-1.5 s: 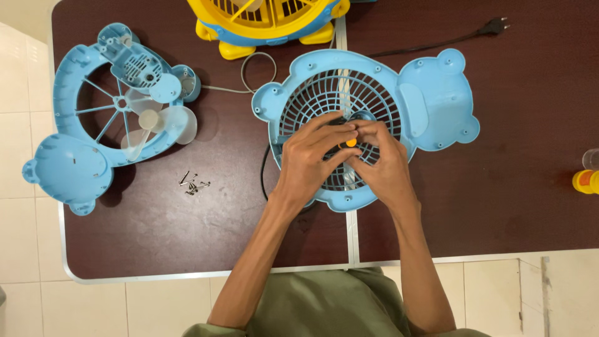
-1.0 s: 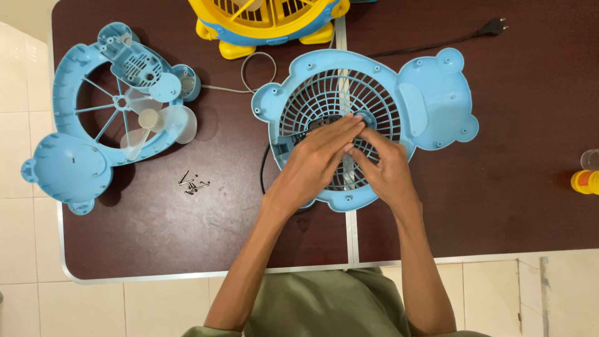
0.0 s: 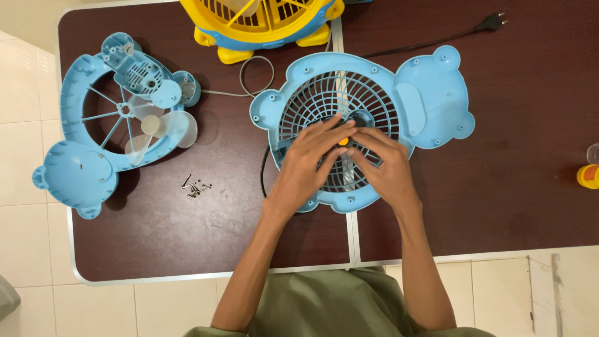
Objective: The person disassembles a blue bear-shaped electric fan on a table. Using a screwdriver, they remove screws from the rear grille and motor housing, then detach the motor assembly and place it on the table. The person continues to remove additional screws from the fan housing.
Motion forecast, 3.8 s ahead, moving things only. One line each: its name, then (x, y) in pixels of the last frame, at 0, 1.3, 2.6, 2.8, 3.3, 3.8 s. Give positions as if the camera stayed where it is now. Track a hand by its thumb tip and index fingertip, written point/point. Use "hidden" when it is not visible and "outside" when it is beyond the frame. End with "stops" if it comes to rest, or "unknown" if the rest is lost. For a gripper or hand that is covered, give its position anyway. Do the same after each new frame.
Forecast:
black and orange screwdriver: (343, 141) (356, 137) (350, 144) stops
left hand: (345, 154)/(352, 129) (350, 149)/(358, 125) (351, 150)/(361, 126) (354, 157)/(347, 139) (351, 151)/(355, 125) (362, 153)/(347, 135)
right hand: (348, 151)/(349, 132) (350, 151)/(367, 107) (349, 150)/(366, 107) (347, 157)/(359, 111) stops

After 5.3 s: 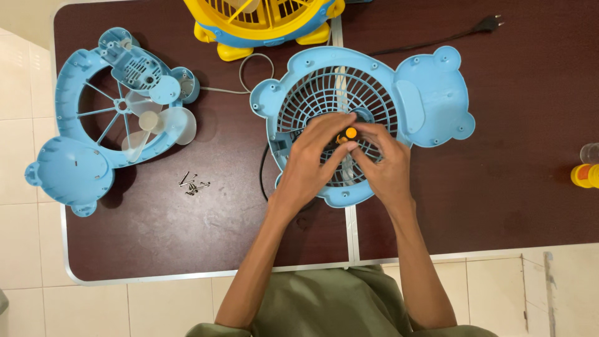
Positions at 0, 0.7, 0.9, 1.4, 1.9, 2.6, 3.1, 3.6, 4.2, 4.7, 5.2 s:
black and orange screwdriver: (349, 135) (347, 134) (343, 137) (346, 134) (346, 133) (344, 137) (348, 131) (362, 123) stops
left hand: (354, 149)/(352, 118) (352, 147)/(356, 120) (352, 147)/(347, 127) (350, 145)/(355, 119) (351, 149)/(348, 117) (346, 151)/(357, 119) (337, 132)/(341, 113) (327, 146)/(340, 132) (331, 138)/(336, 130) stops
right hand: (348, 145)/(355, 123) (345, 143)/(360, 121) (347, 149)/(359, 127) (348, 144)/(357, 125) (346, 146)/(353, 127) (343, 149)/(349, 128) (344, 145)/(347, 120) (357, 132)/(367, 106) (353, 133)/(362, 108) stops

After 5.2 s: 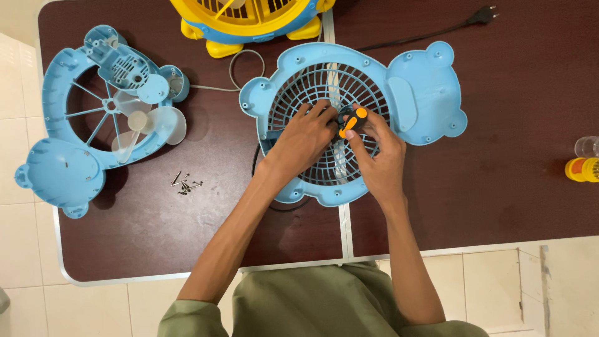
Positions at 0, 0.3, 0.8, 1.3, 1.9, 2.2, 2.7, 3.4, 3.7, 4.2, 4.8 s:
black motor bearing bracket: hidden hidden hidden hidden hidden hidden hidden (333, 135) (332, 133) (331, 129) (320, 126)
left hand: (323, 139)/(329, 132) (322, 141)/(328, 132) (321, 141)/(327, 129) (323, 143)/(327, 125) (327, 143)/(326, 136) (329, 141)/(324, 134) (324, 142)/(331, 136) (330, 158)/(329, 125) (319, 146)/(327, 98) (330, 149)/(326, 103) (319, 146)/(309, 102)

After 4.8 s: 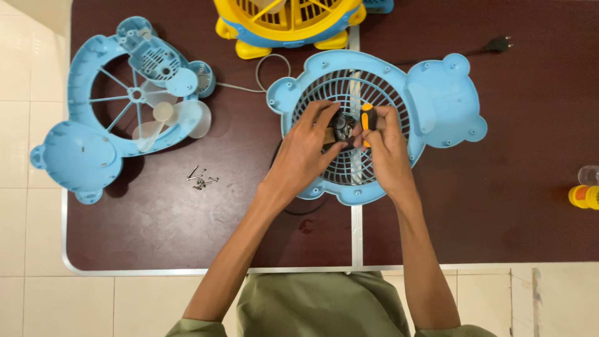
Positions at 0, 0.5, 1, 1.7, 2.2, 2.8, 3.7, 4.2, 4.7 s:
black and orange screwdriver: (367, 124) (302, 124) (254, 134) (225, 143) (230, 146) (220, 148) stops
black motor bearing bracket: (343, 128) (283, 135) (227, 141) (205, 151) (207, 151) (199, 152) stops
long metal screw: hidden hidden hidden hidden hidden (199, 170) (184, 174) (185, 174) (172, 179)
left hand: (341, 147)/(338, 104) (290, 155)/(278, 117) (231, 165)/(223, 156) (206, 165)/(203, 173) (206, 177)/(200, 169) (200, 164)/(197, 170) (196, 178)/(189, 169) (183, 171)/(182, 177) (187, 184)/(183, 183)
right hand: (367, 129)/(366, 114) (290, 129)/(289, 115) (239, 144)/(241, 135) (211, 153)/(216, 145) (213, 154)/(222, 150) (205, 157)/(214, 153) stops

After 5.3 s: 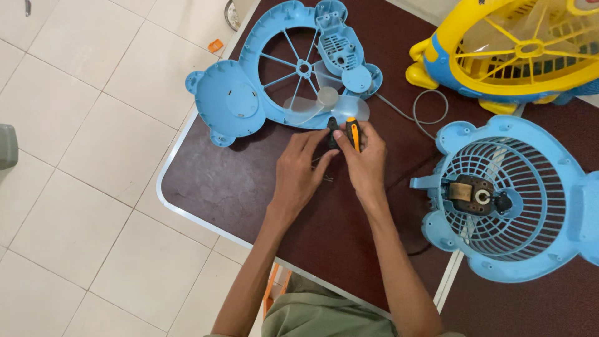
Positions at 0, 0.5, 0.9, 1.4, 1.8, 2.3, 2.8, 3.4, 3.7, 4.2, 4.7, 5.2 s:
black and orange screwdriver: (353, 134) (342, 132) (355, 136) (447, 148) (416, 158) (356, 147) (341, 144) (345, 153) (369, 152) (474, 167) (518, 205) (499, 201)
black motor bearing bracket: (332, 132) (323, 119) (325, 118) (325, 118) (325, 118) (319, 117) (331, 129) (334, 144) (341, 143) (335, 145) stops
left hand: (334, 153)/(325, 129) (320, 135)/(317, 125) (323, 137)/(321, 131) (393, 159)/(395, 152) (326, 130)/(320, 115) (312, 128)/(310, 122) (310, 150)/(307, 144) (324, 147)/(326, 135) (329, 144)/(330, 132) (418, 165)/(425, 148) (457, 207)/(474, 178) (451, 203)/(464, 182)
right hand: (337, 132)/(342, 126) (327, 130)/(330, 120) (339, 136)/(342, 126) (436, 151)/(433, 132) (403, 158)/(404, 143) (343, 145)/(349, 135) (330, 144)/(336, 132) (340, 156)/(343, 138) (359, 150)/(369, 132) (463, 166)/(480, 148) (503, 199)/(513, 184) (488, 201)/(494, 190)

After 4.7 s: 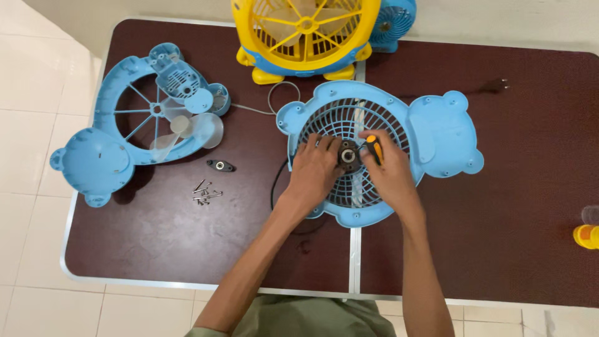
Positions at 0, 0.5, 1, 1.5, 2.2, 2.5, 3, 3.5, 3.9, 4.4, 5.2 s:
black and orange screwdriver: (374, 150) (363, 152) (383, 145) (307, 144) (222, 164) (220, 166) (223, 165) (220, 174) (220, 176) (226, 175) (226, 175)
metal motor rotor with shaft: (348, 155) (348, 155) (352, 144) (263, 153) (191, 173) (191, 176) (184, 184) (176, 197) (175, 200) (168, 205) (169, 200)
left hand: (341, 172)/(339, 141) (338, 170)/(338, 148) (353, 164)/(347, 132) (270, 165)/(260, 141) (205, 184)/(184, 162) (201, 186)/(181, 164) (193, 193)/(174, 173) (184, 206)/(167, 189) (184, 209)/(168, 190) (176, 213)/(164, 197) (179, 208)/(161, 192)
right hand: (361, 151)/(363, 134) (355, 157)/(356, 145) (363, 143)/(367, 139) (284, 148)/(286, 138) (203, 173)/(200, 160) (200, 173)/(203, 165) (205, 174)/(205, 165) (202, 182)/(202, 173) (203, 184)/(203, 175) (209, 183)/(208, 175) (213, 181)/(214, 172)

